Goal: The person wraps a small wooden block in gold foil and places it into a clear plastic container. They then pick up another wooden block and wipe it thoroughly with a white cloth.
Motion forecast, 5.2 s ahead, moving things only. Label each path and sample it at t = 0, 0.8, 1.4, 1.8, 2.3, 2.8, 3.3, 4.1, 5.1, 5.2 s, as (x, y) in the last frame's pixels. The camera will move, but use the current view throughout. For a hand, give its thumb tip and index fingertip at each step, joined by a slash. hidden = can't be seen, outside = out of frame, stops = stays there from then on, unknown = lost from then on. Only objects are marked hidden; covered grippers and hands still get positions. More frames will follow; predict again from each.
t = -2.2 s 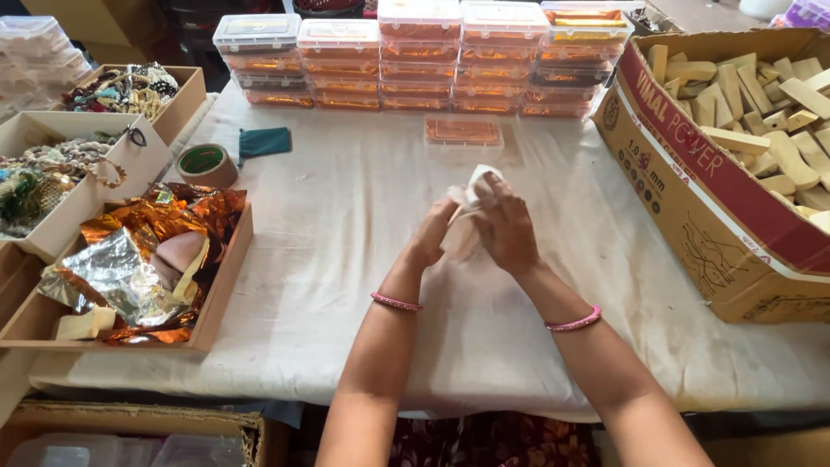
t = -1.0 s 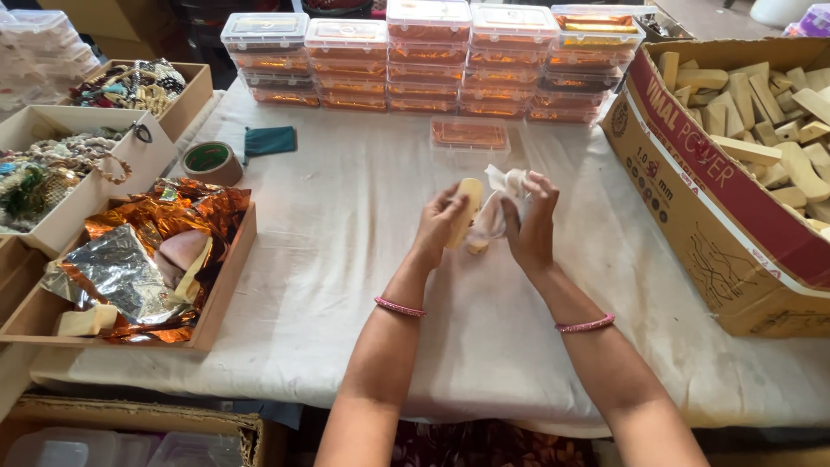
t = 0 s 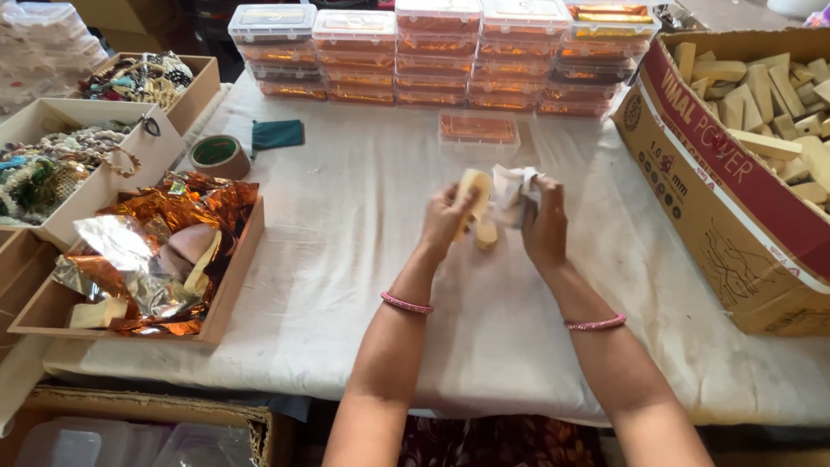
white cloth: (514, 191) (474, 185) (519, 179) (483, 186) (506, 174) (494, 176) (477, 175) (517, 190) (523, 204) (502, 206)
small wooden block: (471, 201) (402, 208) stops
small wooden block: (485, 232) (459, 220) (489, 217) (469, 234) (477, 235) (470, 230) (464, 224) (477, 217) (478, 217) (483, 231)
left hand: (475, 190)/(477, 188) (430, 182)/(468, 187) (495, 201)/(503, 208) (472, 203)/(484, 190) (471, 197)/(487, 197) (474, 197)/(485, 195) (457, 194)/(470, 188) (486, 202)/(494, 200) (492, 208)/(477, 192) (455, 191)/(440, 176)
right hand: (531, 200)/(531, 181) (469, 224)/(464, 202) (514, 200)/(513, 179) (474, 217)/(469, 201) (478, 219)/(480, 189) (479, 220)/(477, 193) (478, 220)/(466, 193) (517, 198)/(515, 196) (525, 189)/(534, 181) (498, 204)/(512, 187)

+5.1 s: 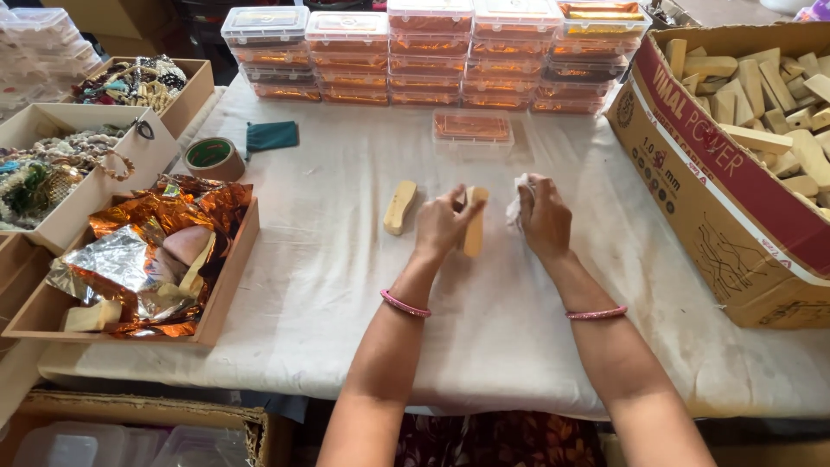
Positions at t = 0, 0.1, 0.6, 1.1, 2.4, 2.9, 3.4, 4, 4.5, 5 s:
white cloth: (519, 202) (498, 205) (485, 173) (514, 170) (494, 176) (505, 204) (469, 212) (480, 188) (458, 229) (538, 172)
small wooden block: (399, 206) (399, 206) (465, 220) (481, 224) (474, 215) (488, 207) (423, 188) (451, 201) (421, 198) (480, 232)
small wooden block: (475, 219) (480, 235) (480, 235) (480, 235) (480, 235) (480, 235) hidden hidden (434, 176) (493, 239)
left hand: (487, 207)/(473, 191) (451, 191)/(435, 175) (467, 197)/(481, 193) (484, 198)/(497, 202) (481, 212)/(483, 203) (489, 201)/(487, 173) (413, 180)/(420, 175) (441, 181)/(468, 178) (407, 177)/(437, 173) (479, 205)/(499, 212)
right hand: (521, 187)/(530, 179) (494, 203)/(507, 186) (475, 219)/(470, 200) (497, 201)/(499, 194) (480, 216)/(479, 194) (523, 180)/(504, 181) (463, 231)/(472, 204) (467, 221)/(471, 187) (452, 239)/(452, 225) (503, 195)/(529, 158)

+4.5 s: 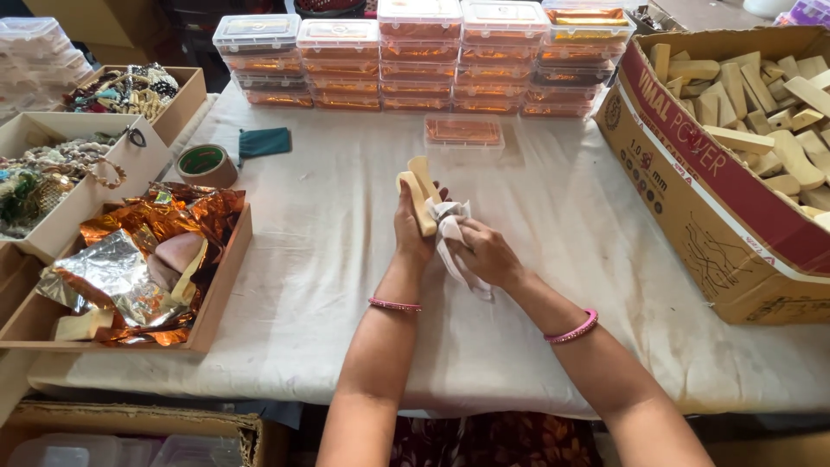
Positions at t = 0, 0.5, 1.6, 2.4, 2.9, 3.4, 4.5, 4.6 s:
white cloth: (454, 233) (531, 176) (513, 201) (510, 179) (479, 195) (499, 222) (468, 189) (488, 191)
small wooden block: (416, 204) (476, 236) (443, 202) (470, 219) (468, 219) (466, 218) (459, 220) (458, 220)
small wooden block: (425, 182) (483, 240) (480, 197) (475, 240) (473, 235) (471, 230) (461, 232) (461, 232)
left hand: (402, 182)/(433, 178) (474, 209)/(495, 215) (441, 188)/(450, 189) (466, 199)/(480, 190) (468, 227)/(458, 174) (475, 244)/(447, 171) (461, 231)/(459, 173) (462, 233)/(463, 173)
right hand: (448, 243)/(448, 229) (498, 199)/(522, 162) (510, 193)/(516, 186) (483, 210)/(502, 177) (474, 217)/(470, 193) (487, 213)/(485, 200) (459, 225)/(459, 204) (463, 223)/(465, 202)

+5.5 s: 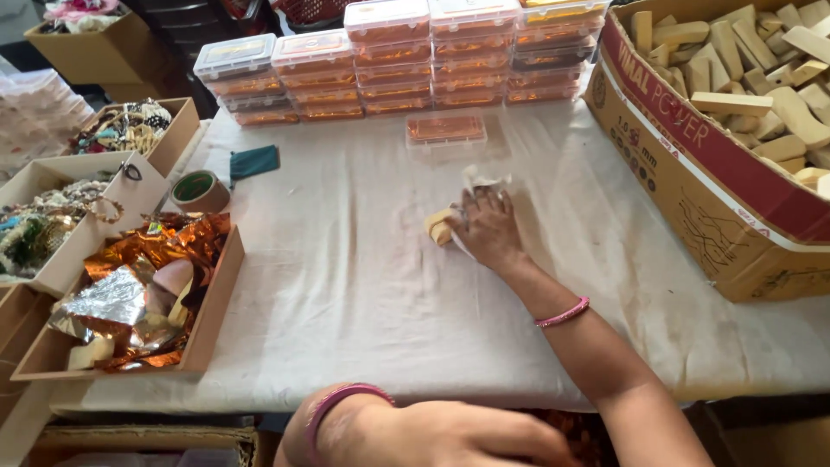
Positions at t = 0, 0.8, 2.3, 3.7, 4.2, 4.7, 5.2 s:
white cloth: (486, 184) (483, 200) (521, 159) (493, 201) (463, 180) (486, 181) (453, 180)
small wooden block: (440, 221) (451, 213) (485, 211) (449, 183) (455, 190) (462, 196) (482, 189)
small wooden block: (445, 232) (455, 222) (493, 219) (456, 189) (462, 196) (469, 203) (489, 195)
right hand: (445, 219)/(461, 193) (471, 202)/(469, 187) (473, 186)/(480, 157) (510, 170)/(510, 164) (477, 196)/(472, 184) (477, 195)/(475, 185) (462, 207)/(451, 195)

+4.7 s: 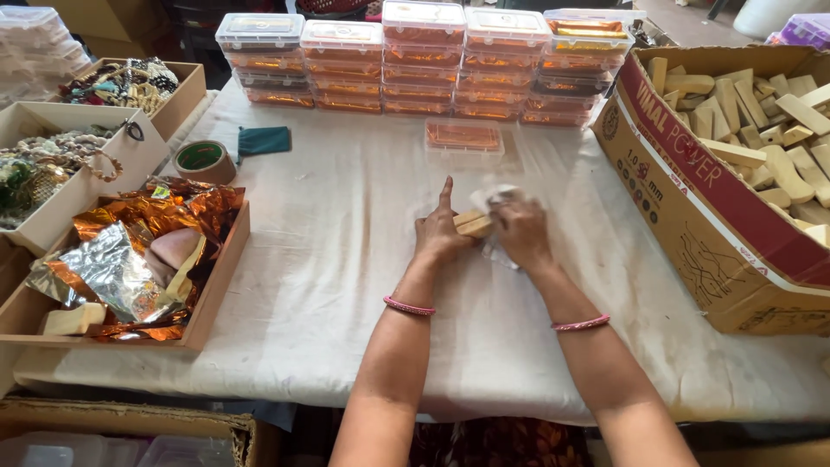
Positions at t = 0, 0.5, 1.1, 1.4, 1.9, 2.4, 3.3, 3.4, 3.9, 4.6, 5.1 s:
white cloth: (497, 208) (465, 202) (475, 205) (456, 207) (470, 213) (473, 210) (480, 208) (493, 213) (490, 214) (468, 215) (506, 203)
small wooden block: (469, 219) (489, 214) (454, 221) (484, 212) (468, 215) (453, 219) (455, 221) (464, 219) (460, 218) (470, 208) (477, 201)
small wooden block: (476, 227) (496, 221) (459, 229) (491, 220) (473, 224) (456, 227) (460, 230) (469, 229) (465, 228) (475, 217) (482, 209)
left hand: (481, 244)/(445, 177) (462, 227)/(439, 176) (472, 242)/(434, 176) (460, 238)/(432, 177) (462, 239)/(435, 175) (465, 238)/(436, 174) (465, 240)/(435, 175) (472, 246)/(437, 175) (468, 243)/(433, 175) (462, 235)/(432, 175) (474, 216)/(470, 189)
right hand: (487, 220)/(486, 209) (472, 231)/(461, 217) (472, 224)/(469, 211) (452, 239)/(453, 210) (451, 246)/(454, 211) (459, 236)/(462, 203) (458, 238)/(463, 203) (468, 231)/(477, 197) (463, 232)/(473, 202) (453, 238)/(454, 214) (513, 195)/(512, 187)

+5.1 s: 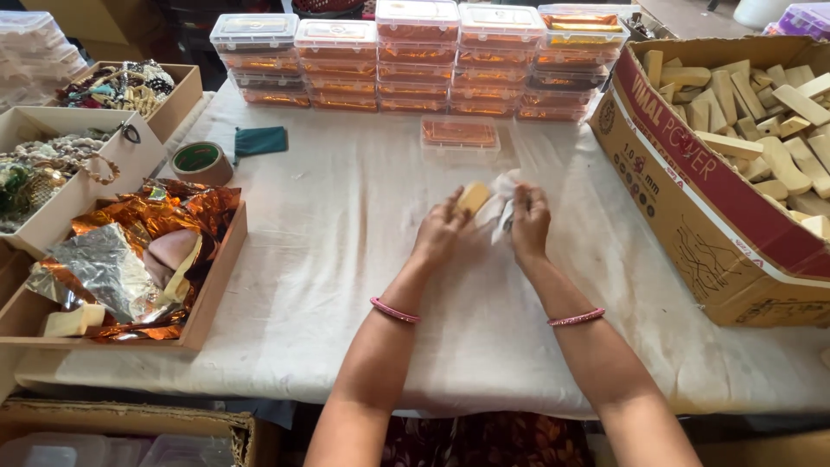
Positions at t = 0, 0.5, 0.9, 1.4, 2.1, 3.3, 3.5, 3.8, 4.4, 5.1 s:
white cloth: (501, 201) (488, 172) (496, 222) (509, 187) (505, 203) (481, 206) (490, 206) (488, 203) (509, 184) (450, 218)
small wooden block: (472, 200) (480, 198) (487, 196) (519, 218) (481, 214) (506, 220) (461, 227) (474, 224) (503, 218) (430, 201)
small wooden block: (477, 208) (483, 214) (487, 220) (517, 231) (482, 225) (510, 226) (463, 237) hidden hidden (436, 206)
left hand: (469, 215)/(465, 188) (462, 206)/(478, 201) (478, 205)/(476, 185) (510, 228)/(505, 198) (478, 234)/(466, 201) (463, 234)/(446, 178) (466, 240)/(444, 181) (479, 241)/(480, 211) (496, 227)/(497, 204) (429, 187)/(421, 180)
right hand: (508, 194)/(507, 185) (465, 218)/(466, 193) (507, 210)/(500, 200) (536, 191)/(528, 174) (502, 224)/(495, 199) (463, 222)/(464, 206) (470, 220)/(472, 206) (490, 211)/(491, 198) (515, 192)/(513, 187) (446, 238)/(442, 223)

